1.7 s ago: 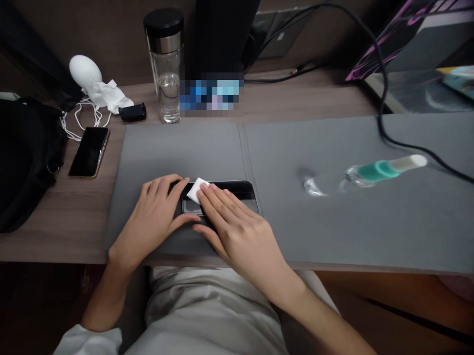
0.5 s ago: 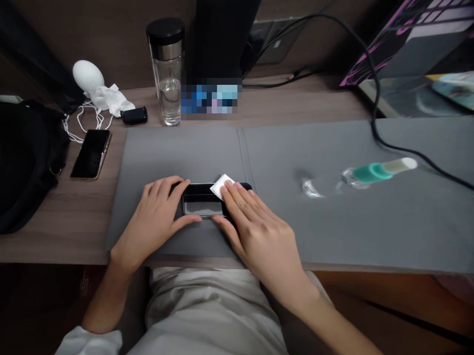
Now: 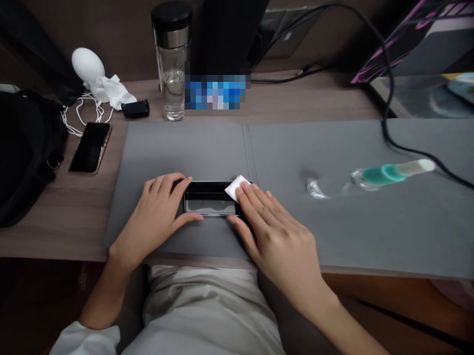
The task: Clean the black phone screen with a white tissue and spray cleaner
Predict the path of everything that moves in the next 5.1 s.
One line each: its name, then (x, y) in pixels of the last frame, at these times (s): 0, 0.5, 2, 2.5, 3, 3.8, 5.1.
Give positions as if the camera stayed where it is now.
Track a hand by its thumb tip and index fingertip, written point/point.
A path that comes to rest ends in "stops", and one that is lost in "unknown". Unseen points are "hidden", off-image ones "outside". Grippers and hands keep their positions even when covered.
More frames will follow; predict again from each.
folded white tissue: (238, 188) (244, 189) (238, 193) (232, 190) (223, 186) (214, 186) (192, 200)
left hand: (204, 217)/(192, 180) (203, 217)/(192, 180) (204, 219)/(191, 180) (204, 218)/(191, 181) (203, 217)/(191, 181) (202, 215)/(191, 181) (198, 215)/(189, 167)
right hand: (234, 217)/(237, 185) (239, 218)/(242, 188) (228, 223)/(237, 196) (219, 223)/(231, 193) (209, 219)/(220, 186) (202, 219)/(211, 182) (180, 240)/(187, 207)

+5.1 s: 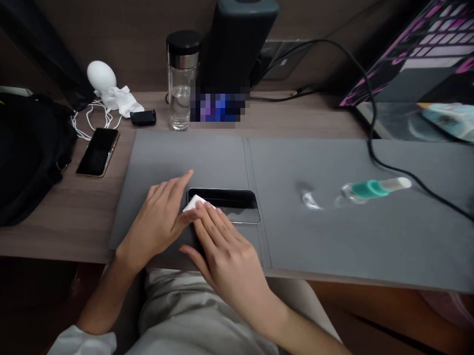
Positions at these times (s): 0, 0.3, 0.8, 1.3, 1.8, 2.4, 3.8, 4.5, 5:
folded white tissue: (196, 205) (189, 192) (191, 204) (215, 208) (240, 191) (247, 190) (299, 199) stops
left hand: (204, 219)/(194, 173) (201, 215)/(188, 163) (201, 215)/(191, 167) (204, 216)/(191, 171) (202, 218)/(194, 186) (204, 222)/(195, 187) (203, 218)/(202, 197) (192, 214)/(202, 197) (193, 214)/(200, 198)
right hand: (184, 243)/(191, 211) (182, 220)/(186, 193) (179, 245)/(187, 212) (216, 235)/(215, 209) (233, 215)/(239, 193) (236, 215)/(243, 190) (246, 216)/(243, 194) (241, 218)/(244, 194) (241, 218)/(243, 193)

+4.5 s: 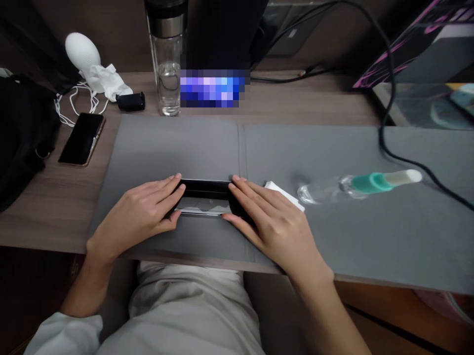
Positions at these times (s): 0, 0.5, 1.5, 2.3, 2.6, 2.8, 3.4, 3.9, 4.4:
left hand: (174, 207)/(186, 189) (175, 207)/(184, 190) (174, 206)/(185, 190) (172, 202)/(185, 189) (183, 217)/(184, 189) (183, 214)/(183, 189) (182, 210)/(184, 189) (183, 210)/(184, 188) (183, 214)/(183, 189)
right hand: (226, 212)/(229, 187) (226, 212)/(227, 186) (227, 211)/(228, 186) (228, 212)/(231, 183) (228, 216)/(232, 179) (231, 216)/(234, 181) (233, 213)/(235, 180) (234, 212)/(244, 171) (231, 216)/(245, 172)

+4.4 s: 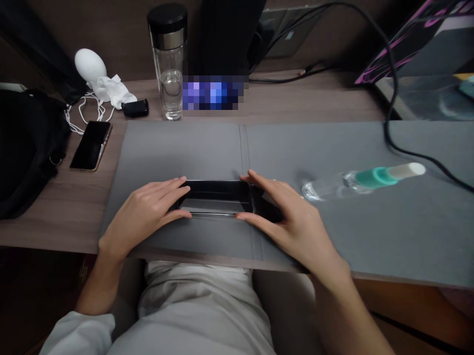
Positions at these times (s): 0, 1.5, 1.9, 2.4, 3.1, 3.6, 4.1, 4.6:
right hand: (237, 215)/(249, 170) (237, 214)/(235, 182) (236, 213)/(235, 186) stops

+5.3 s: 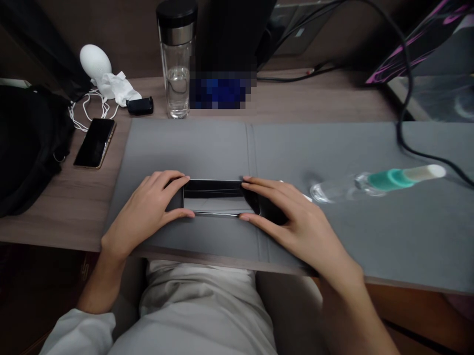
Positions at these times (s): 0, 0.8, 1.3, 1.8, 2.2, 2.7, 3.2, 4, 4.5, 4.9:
right hand: (243, 213)/(240, 186) (242, 214)/(239, 184) (243, 214)/(240, 184) (243, 214)/(239, 183) (242, 216)/(239, 182) (242, 214)/(239, 182) (242, 213)/(246, 174) stops

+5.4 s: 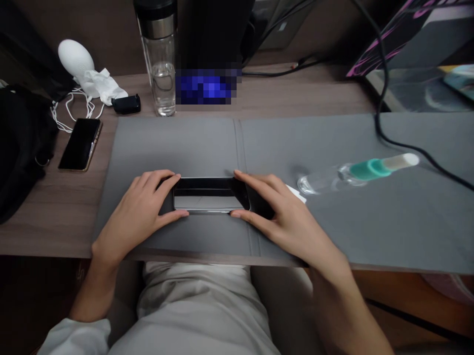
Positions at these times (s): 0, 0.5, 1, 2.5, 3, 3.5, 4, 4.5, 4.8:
folded white tissue: (295, 193) (295, 193) (295, 193) (267, 188) (241, 193) (210, 196) (210, 196) (199, 190) (198, 197)
right hand: (233, 211)/(232, 171) (231, 215)/(236, 168) (179, 230)/(177, 198) (269, 199)/(266, 183) (260, 203)/(248, 186) (219, 225)/(220, 189) (217, 228)/(221, 190) (210, 218)/(212, 180) (214, 225)/(211, 190)

